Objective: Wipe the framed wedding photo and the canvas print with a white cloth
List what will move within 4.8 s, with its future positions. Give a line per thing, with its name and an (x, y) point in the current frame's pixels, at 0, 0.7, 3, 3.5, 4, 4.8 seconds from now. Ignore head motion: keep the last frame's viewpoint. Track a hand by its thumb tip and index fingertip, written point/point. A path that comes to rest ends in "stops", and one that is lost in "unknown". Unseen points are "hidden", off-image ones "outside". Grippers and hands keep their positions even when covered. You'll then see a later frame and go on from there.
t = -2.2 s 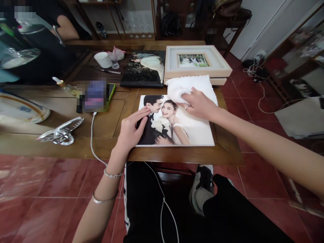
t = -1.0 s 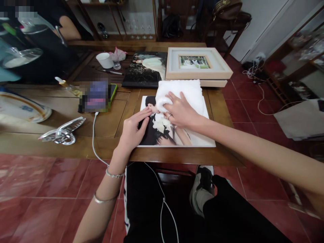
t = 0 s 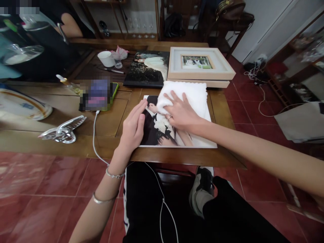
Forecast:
white fluffy cloth: (185, 100) (192, 118) hidden (296, 63) (203, 111) (202, 113)
wedding portrait print with white back and yellow stand: (177, 124) (177, 124) (243, 67) (163, 124) (165, 123) (167, 123)
left hand: (145, 115)/(151, 102) (152, 118)/(157, 111) (173, 129)/(177, 127) (128, 120)/(127, 120) unknown
right hand: (166, 116)/(161, 111) (181, 141)/(178, 142) (264, 89)/(303, 51) (278, 97)/outside (201, 131)/(186, 134) (202, 132)/(189, 131)

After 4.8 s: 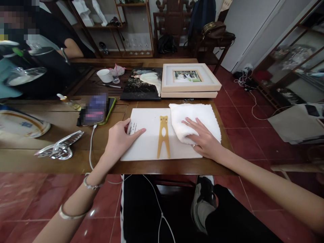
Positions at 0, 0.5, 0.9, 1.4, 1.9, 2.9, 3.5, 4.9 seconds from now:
white fluffy cloth: (195, 122) (197, 122) (197, 117) (191, 108) (198, 134) (195, 121) (192, 130) (183, 112)
left hand: (146, 129)/(137, 129) (146, 135)/(142, 125) (150, 135)/(151, 121) (148, 132)/(149, 119) stops
right hand: (196, 140)/(184, 140) (197, 140)/(184, 140) (199, 133)/(186, 131) (185, 123)/(176, 118) (191, 155)/(182, 152) (186, 140)/(177, 134) (183, 153)/(175, 146) (175, 129)/(165, 122)

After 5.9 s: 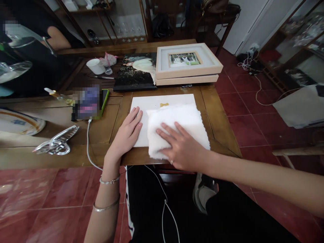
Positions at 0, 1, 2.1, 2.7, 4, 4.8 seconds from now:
white fluffy cloth: (177, 129) (174, 145) (170, 131) (172, 102) (167, 101) (173, 132)
left hand: (143, 123)/(144, 111) (141, 123)/(144, 111) (141, 122)/(144, 111) (142, 122)/(144, 111) (136, 120)/(138, 105) (140, 122)/(142, 112)
right hand: (164, 155)/(159, 150) (155, 172)/(153, 164) (150, 156)/(151, 149) (161, 120)/(153, 113) (156, 119)/(150, 113) (170, 161)/(166, 158)

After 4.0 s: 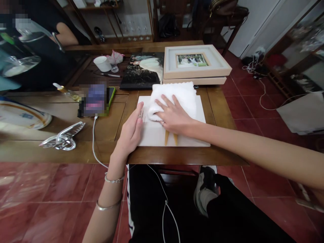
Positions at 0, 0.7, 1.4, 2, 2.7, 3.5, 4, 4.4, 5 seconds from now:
white fluffy cloth: (174, 101) (179, 133) (154, 95) (196, 92) (203, 137) (200, 99) (203, 138) (197, 106) (199, 112)
left hand: (143, 119)/(145, 104) (147, 122)/(148, 111) (146, 122)/(151, 114) (147, 123)/(151, 112) stops
right hand: (161, 119)/(156, 113) (176, 162)/(171, 159) (144, 110)/(139, 111) (185, 103)/(182, 105) (199, 164)/(194, 166) (194, 116)/(186, 116) (192, 165)/(197, 168) (192, 127)/(185, 125) (190, 134)/(185, 132)

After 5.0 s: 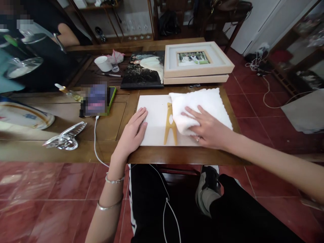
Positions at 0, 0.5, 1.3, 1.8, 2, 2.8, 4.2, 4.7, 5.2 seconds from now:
white fluffy cloth: (200, 111) (203, 132) (196, 98) (196, 132) (194, 125) (191, 93) (181, 93) (179, 134) (177, 112)
right hand: (191, 134)/(186, 132) (194, 157)/(192, 159) (187, 115)/(178, 112) (188, 158)/(186, 159) (185, 149)/(178, 146) (179, 108)/(173, 109) (172, 108)/(165, 106) (158, 158)/(161, 151) (165, 134)/(159, 126)

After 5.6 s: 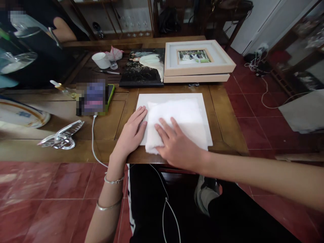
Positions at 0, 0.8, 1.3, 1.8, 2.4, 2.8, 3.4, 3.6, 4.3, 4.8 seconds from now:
white fluffy cloth: (177, 126) (175, 100) (171, 129) (165, 93) (200, 92) (207, 120) (202, 95) (201, 88) (208, 134) (200, 97)
left hand: (148, 121)/(150, 110) (144, 119)/(148, 107) (137, 118)/(143, 106) (146, 121)/(148, 111) stops
right hand: (155, 149)/(157, 140) (160, 119)/(155, 112) (163, 158)/(158, 152) (151, 109)/(150, 109) (187, 101)/(187, 103) (199, 143)/(194, 143) (195, 108)/(189, 109) (191, 100)/(191, 103) (200, 161)/(199, 168) (194, 114)/(186, 115)

